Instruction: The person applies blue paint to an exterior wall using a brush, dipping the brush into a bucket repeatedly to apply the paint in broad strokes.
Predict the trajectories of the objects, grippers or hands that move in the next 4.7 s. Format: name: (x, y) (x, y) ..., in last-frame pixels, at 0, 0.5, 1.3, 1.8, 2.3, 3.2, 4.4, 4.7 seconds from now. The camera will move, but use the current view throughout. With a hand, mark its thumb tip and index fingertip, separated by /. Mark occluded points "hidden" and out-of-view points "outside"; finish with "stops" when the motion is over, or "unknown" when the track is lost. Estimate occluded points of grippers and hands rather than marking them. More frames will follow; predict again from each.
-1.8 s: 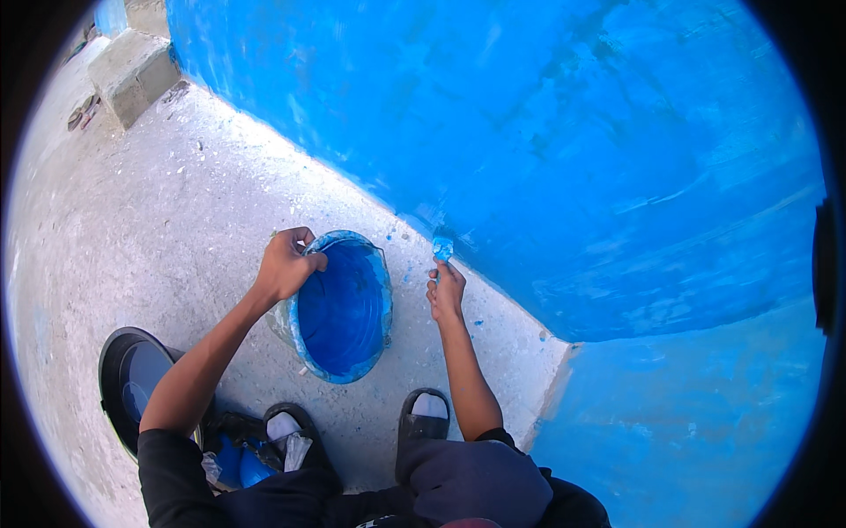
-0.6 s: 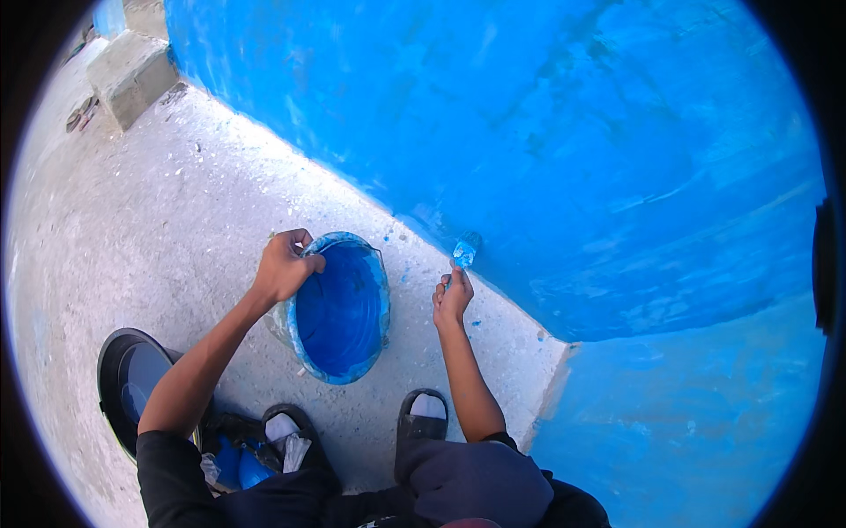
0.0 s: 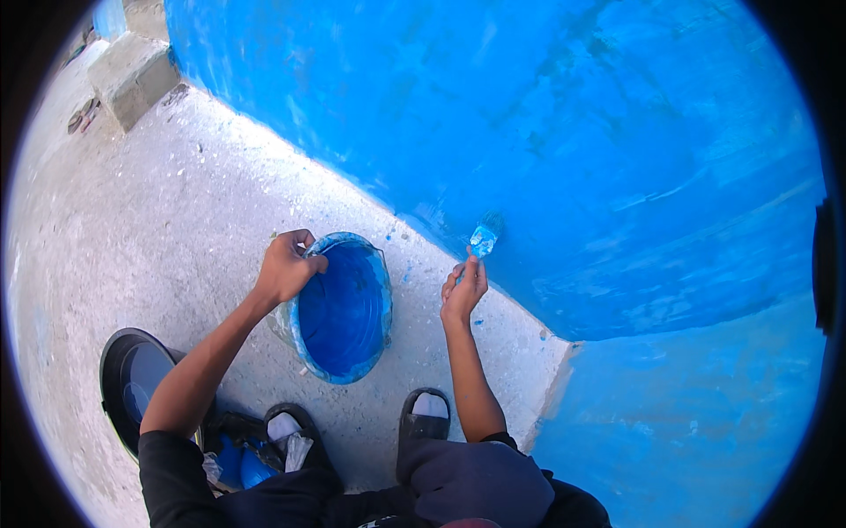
paint-covered paintbrush: (481, 243) (453, 250) (457, 251) (461, 251) (461, 252) (409, 278) stops
right hand: (472, 258)/(466, 247) (452, 261)/(444, 257) (455, 265)/(446, 258) (458, 265)/(450, 258) (458, 266)/(449, 260) (416, 297)/(404, 299) unknown

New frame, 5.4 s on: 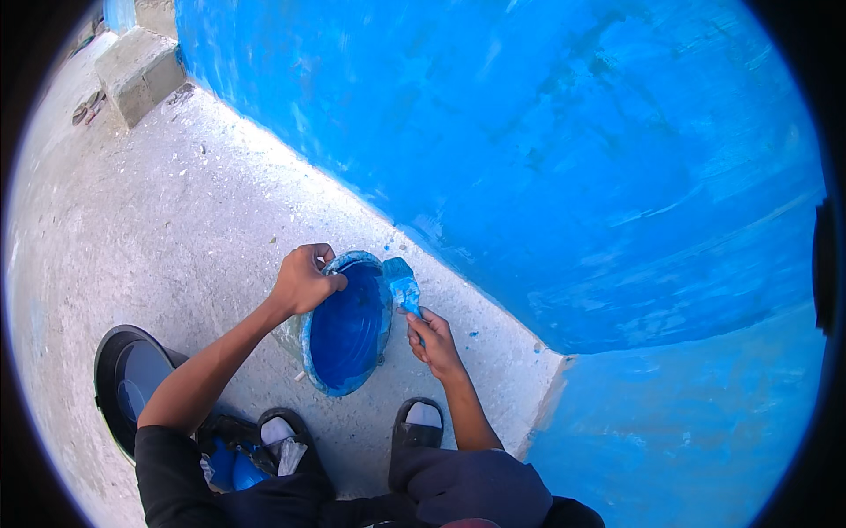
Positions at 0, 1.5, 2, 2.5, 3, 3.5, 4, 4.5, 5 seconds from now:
blue paint bucket: (342, 325) (347, 339) (349, 341) (354, 341) (388, 324) (412, 343) (413, 350) (405, 351) (406, 350)
paint-covered paintbrush: (406, 293) hidden hidden hidden (407, 331) (781, 193) (590, 270) (642, 207) (768, 187)
left hand: (339, 282)/(324, 277) (361, 309)/(348, 295) (367, 313)/(355, 297) (372, 315)/(358, 303) (364, 293)/(352, 286) (382, 301)/(371, 292) (391, 303)/(373, 297) (388, 306)/(369, 300) (379, 305)/(366, 297)
right hand: (411, 315)/(399, 313) (366, 348)/(369, 351) (351, 344)/(353, 346) (337, 360)/(337, 367) (432, 350)/(416, 340) (770, 230)/(779, 211) (601, 288)/(605, 278) (648, 252)/(658, 229) (750, 211)/(758, 199)

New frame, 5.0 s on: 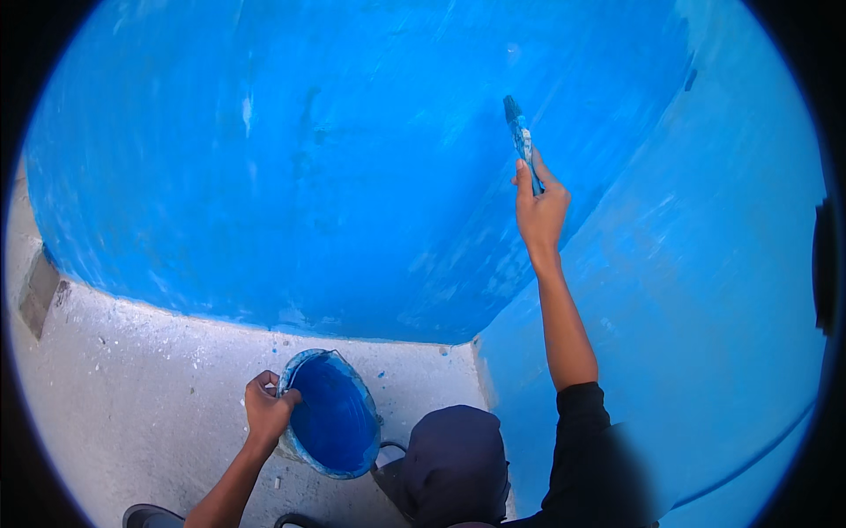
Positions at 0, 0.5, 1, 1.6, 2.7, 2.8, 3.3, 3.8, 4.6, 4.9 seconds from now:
blue paint bucket: (329, 413) (362, 410) (642, 482) (731, 361) (753, 247) (763, 241) (796, 202) (793, 194) hidden hidden
paint-covered paintbrush: (524, 141) (505, 359) (754, 245) (659, 274) (750, 266) (738, 292) (745, 245) (747, 232) hidden hidden
left hand: (293, 396)/(281, 395) (302, 411)/(293, 407) outside unknown
right hand: (513, 172)/(520, 155) (507, 375)/(498, 366) (752, 255)/(749, 252) (656, 274)/(656, 272) (758, 279)/(741, 285) (746, 293)/(726, 301) (755, 240)/(738, 255) (752, 228)/(747, 244) unknown

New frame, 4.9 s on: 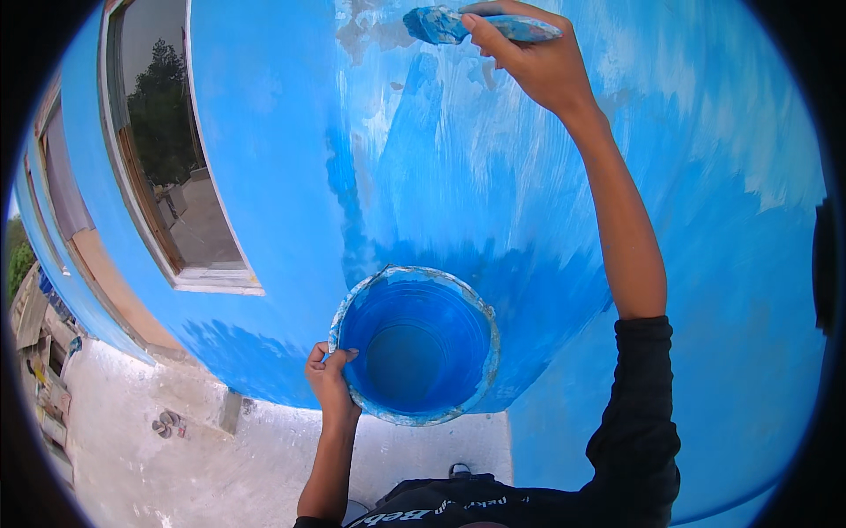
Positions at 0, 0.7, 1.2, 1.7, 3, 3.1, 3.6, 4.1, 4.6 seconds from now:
blue paint bucket: (414, 346) (354, 372) (344, 374) (350, 382) (357, 381) (355, 381) (341, 398) (340, 401) (333, 399)
paint-covered paintbrush: (469, 26) (382, 18) (367, 218) (341, 11) (338, 153) (329, 96) (329, 179) (314, 36) (334, 196)
left hand: (350, 352)/(343, 352) (307, 380)/(298, 381) (300, 387)/(292, 388) (306, 398)/(297, 400) (317, 395)/(307, 396) (315, 395)/(305, 397) (311, 411)/(300, 415) stops
right hand: (468, 38)/(468, 31) (380, 18)/(387, 14) (364, 218)/(372, 207) (332, 28)/(348, 19) (331, 160)/(338, 155) (320, 98)/(330, 96) (333, 184)/(330, 177) (306, 54)/(304, 48) (325, 197)/(330, 192)

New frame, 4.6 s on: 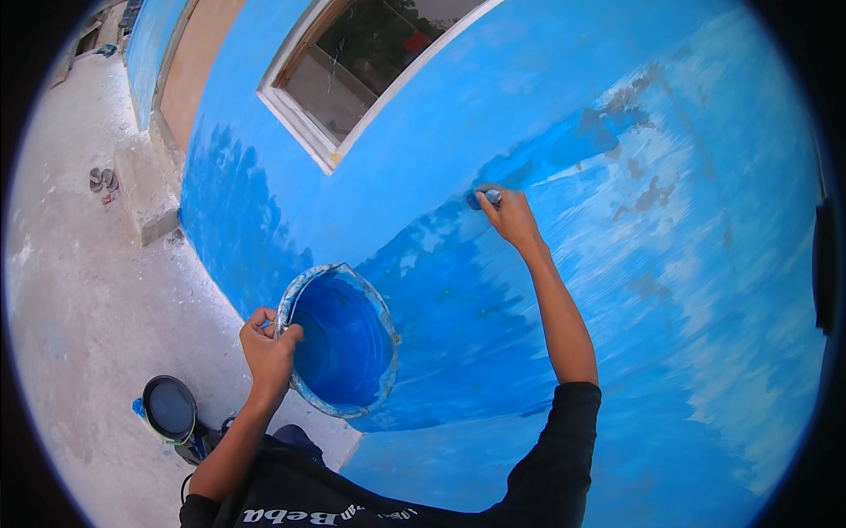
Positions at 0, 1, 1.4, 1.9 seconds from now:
blue paint bucket: (337, 341) (333, 345) (335, 340) (270, 348)
paint-covered paintbrush: (485, 198) (577, 151) (447, 235) (302, 356)
left hand: (296, 329)/(284, 326) (304, 330)/(291, 330) (303, 330)/(291, 331) (233, 362)/(224, 360)
right hand: (482, 193)/(483, 192) (564, 153)/(564, 146) (442, 237)/(441, 228) (318, 345)/(308, 348)

